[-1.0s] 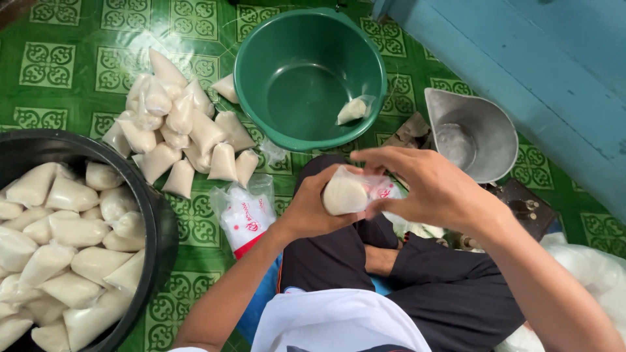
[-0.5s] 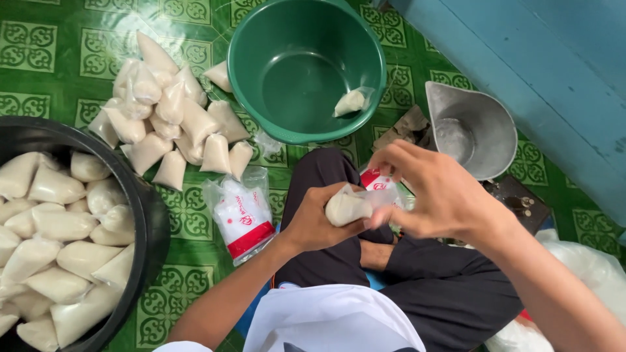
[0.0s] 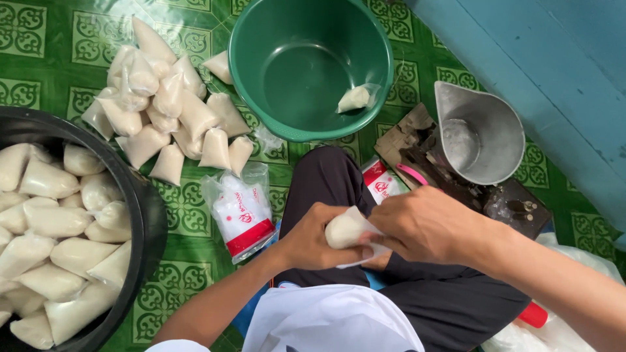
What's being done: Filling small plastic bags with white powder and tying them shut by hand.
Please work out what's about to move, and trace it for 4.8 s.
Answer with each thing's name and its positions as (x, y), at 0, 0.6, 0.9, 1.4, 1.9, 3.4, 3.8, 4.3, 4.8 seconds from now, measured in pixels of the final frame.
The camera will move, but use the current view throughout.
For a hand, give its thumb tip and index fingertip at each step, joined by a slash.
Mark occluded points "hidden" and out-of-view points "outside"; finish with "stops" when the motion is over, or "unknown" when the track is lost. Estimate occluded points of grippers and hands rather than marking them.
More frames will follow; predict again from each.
small clear plastic bag of white powder: (350, 232) (366, 239) (383, 222) (366, 199) (364, 197) (335, 176) (341, 177) (343, 173) (339, 182)
left hand: (372, 255)/(356, 246) (381, 264)/(381, 245) (355, 244)/(384, 192) (378, 233)/(369, 206) (377, 215)/(355, 209) (338, 167)/(337, 165) (324, 177)/(331, 153) (324, 174)/(319, 179) (324, 172)/(322, 181)
right hand: (365, 240)/(396, 237) (413, 241)/(438, 229) (401, 204)/(416, 209) (396, 205)/(378, 161) (352, 224)/(374, 171) (348, 176)/(358, 168) (344, 177)/(355, 172) (350, 179)/(356, 169) (348, 182)/(349, 164)

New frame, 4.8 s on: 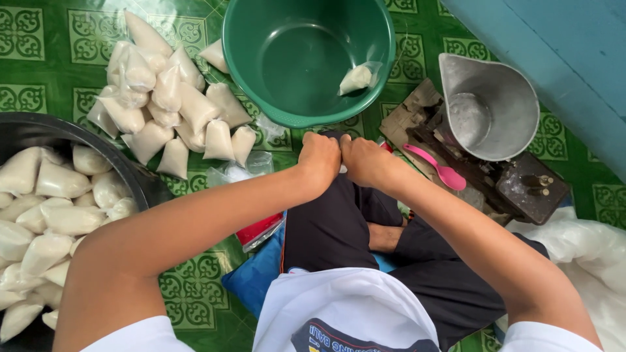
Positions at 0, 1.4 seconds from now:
left hand: (327, 158)/(325, 168) (326, 170)/(315, 179)
right hand: (352, 167)/(352, 148) (346, 170)/(367, 174)

